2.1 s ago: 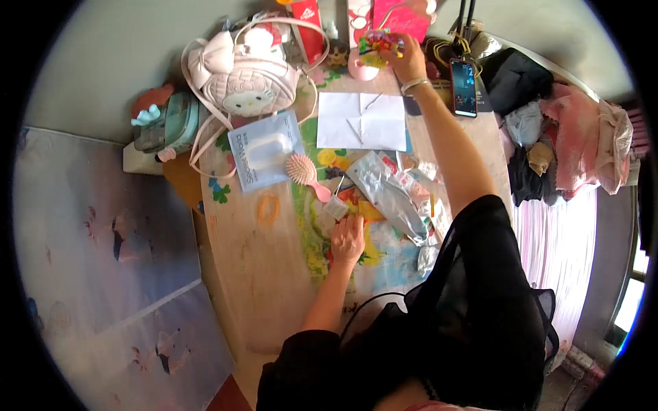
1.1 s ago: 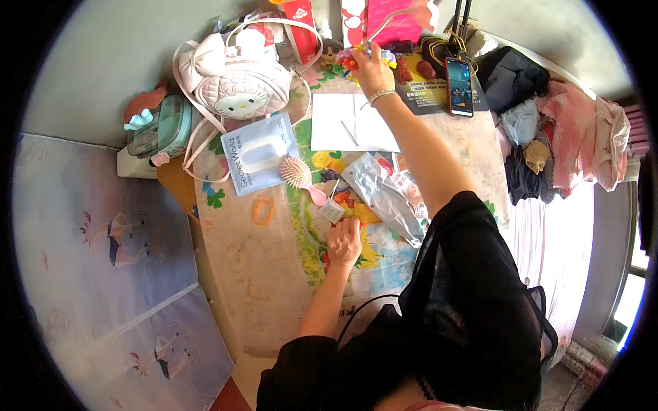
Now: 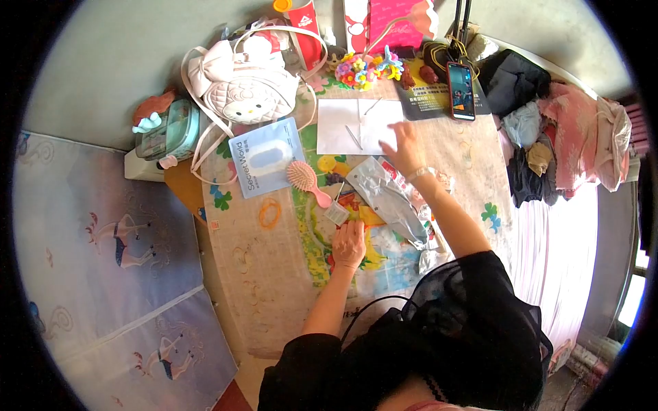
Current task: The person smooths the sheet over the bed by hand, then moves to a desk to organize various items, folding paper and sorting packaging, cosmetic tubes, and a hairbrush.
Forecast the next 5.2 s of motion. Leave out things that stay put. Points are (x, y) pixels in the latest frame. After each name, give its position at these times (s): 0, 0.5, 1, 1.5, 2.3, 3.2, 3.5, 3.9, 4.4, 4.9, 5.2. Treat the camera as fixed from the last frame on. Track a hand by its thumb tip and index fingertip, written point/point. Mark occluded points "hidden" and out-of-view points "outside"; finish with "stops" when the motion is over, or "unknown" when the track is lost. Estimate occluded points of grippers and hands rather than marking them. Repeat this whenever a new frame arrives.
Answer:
white paper sheet: (358, 126) (358, 126) (358, 126) (358, 126) (358, 126) (328, 108) (347, 146) (346, 158) (346, 150) (348, 129) (342, 127)
right hand: (384, 144)/(391, 125) (373, 107)/(373, 107) (357, 136)/(356, 130) (367, 118)/(364, 118) (426, 151)/(427, 149) (362, 153)/(352, 140) (372, 153)/(369, 143) (360, 155)/(363, 148) (368, 158)/(359, 143) (372, 125)/(363, 115) (354, 148)/(348, 124)

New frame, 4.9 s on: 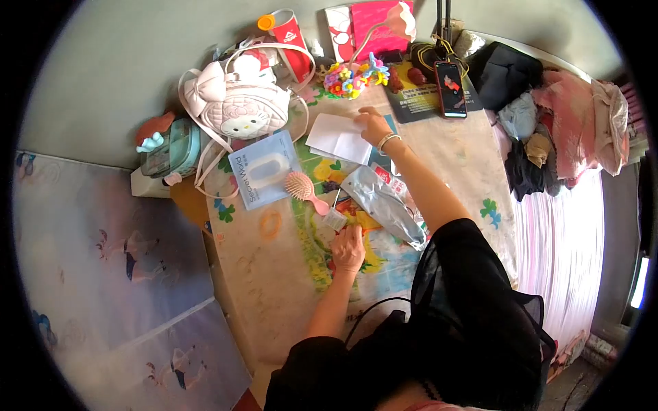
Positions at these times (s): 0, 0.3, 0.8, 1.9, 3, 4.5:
white paper sheet: (339, 138) (333, 136) (342, 119) (334, 120) (334, 120) hidden
light blue face mask packet: (265, 170) (265, 170) (265, 170) (381, 138) (409, 123) (338, 124)
right hand: (363, 132)/(355, 123) (347, 156)/(340, 133) (360, 139)/(347, 125) (417, 147)/(415, 143) (434, 131)/(432, 133) (348, 150)/(356, 122)

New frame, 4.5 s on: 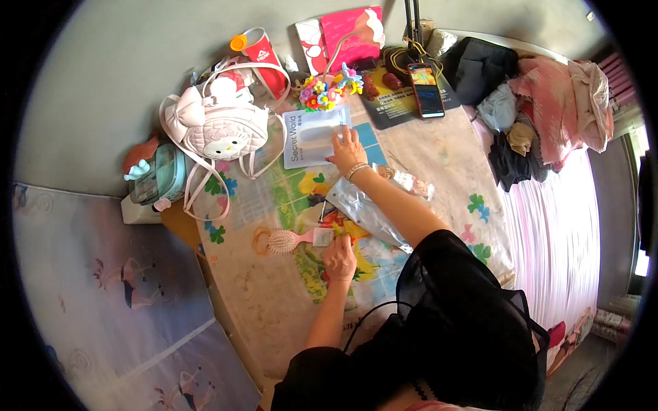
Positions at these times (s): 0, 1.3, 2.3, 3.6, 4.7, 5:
light blue face mask packet: (317, 138) (310, 150) stops
long silver foil pouch: (366, 213) (358, 223) (420, 186) stops
red and white cosmetic tube: hidden (382, 194) (310, 119) stops
white and brown cosmetic tube: (405, 182) (349, 209) (308, 134) stops
yellow cosmetic tube: (355, 229) (355, 229) (355, 229) (355, 229) (322, 163) (310, 159)
right hand: (329, 162)/(335, 133) (375, 233)/(376, 217) (332, 141)/(325, 126) (400, 228)/(400, 204) (349, 173)/(339, 156) (328, 164)/(319, 153)

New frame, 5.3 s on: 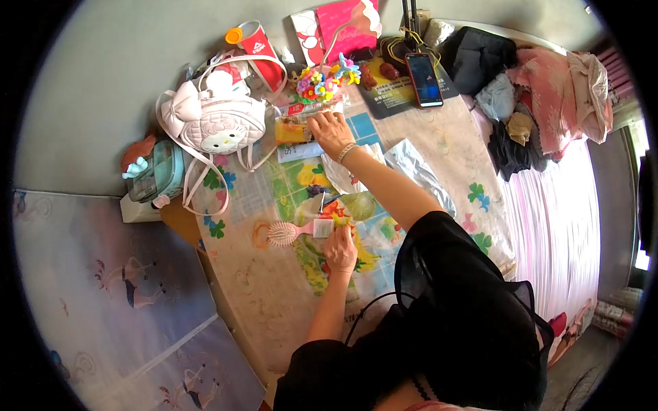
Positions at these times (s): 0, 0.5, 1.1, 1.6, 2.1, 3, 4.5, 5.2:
white tissue: (347, 174) (347, 174) (347, 174) (333, 214) (397, 238) (464, 237) (404, 288) (389, 305)
left hand: (349, 233)/(347, 229) (348, 234)/(347, 231) (349, 234)/(347, 230) (349, 232)/(348, 229) (350, 234)/(347, 230) (379, 295)/(386, 274) (371, 289)/(376, 278) (371, 299)/(375, 294)
right hand: (318, 131)/(314, 123) (317, 134)/(318, 132) (333, 142)/(330, 127) (367, 217)/(351, 206) (410, 242)/(405, 229) (478, 237)/(474, 227) (430, 270)/(420, 263) (403, 292)/(391, 286)

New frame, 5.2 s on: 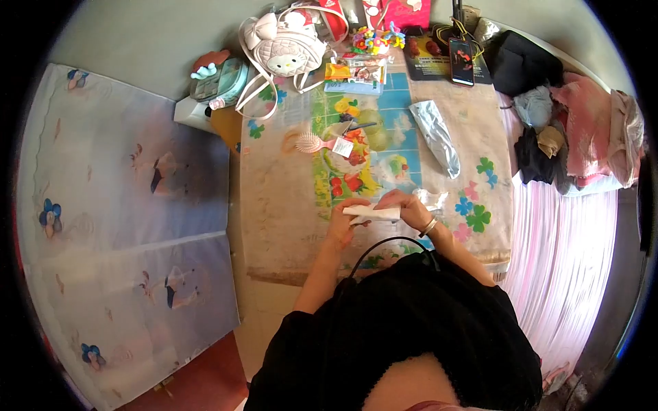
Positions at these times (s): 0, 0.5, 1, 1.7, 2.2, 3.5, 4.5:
pink hairbrush: (314, 143) (314, 143) (304, 134) (391, 77) (399, 19) (369, 29) (371, 33)
white tissue: (372, 214) (305, 184) (277, 165) stops
left hand: (359, 206)/(364, 203) (300, 204)/(305, 196) (297, 180)/(281, 172) stops
right hand: (389, 211)/(380, 200) (342, 155)/(336, 149) (314, 145)/(310, 124) (383, 80)/(390, 70) (391, 26)/(405, 10) (368, 36)/(371, 15) (358, 130)/(354, 122)

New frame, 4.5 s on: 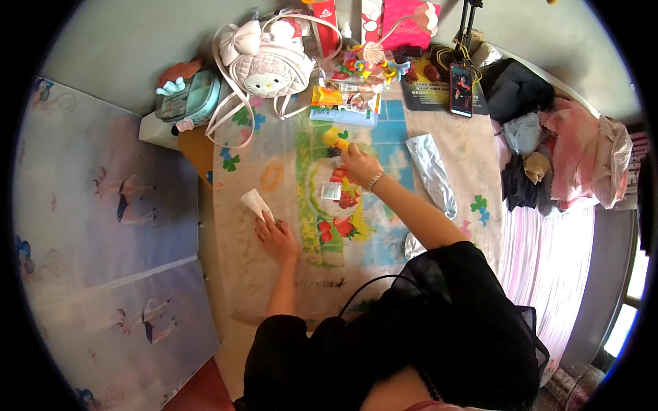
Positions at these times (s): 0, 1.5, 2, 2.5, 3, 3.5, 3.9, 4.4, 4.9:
silver nail clipper: (340, 166) (347, 225) (343, 216) (342, 226) (379, 169) (389, 140) hidden hidden hidden
dark slim nail file: (364, 164) (364, 164) (364, 164) (364, 164) (374, 167) (387, 137) hidden hidden hidden
left hand: (280, 223)/(263, 214) (342, 232)/(344, 223) (341, 221)/(342, 207) (340, 226)/(346, 220) (319, 217)/(303, 205) (319, 226)/(304, 210) stops
right hand: (351, 169)/(346, 159) (359, 232)/(360, 226) (349, 231)/(349, 227) (347, 238)/(350, 234) (370, 178)/(378, 177) (383, 147)/(390, 144) (412, 108)/(416, 108) (393, 114)/(400, 103) (339, 192)/(339, 177)

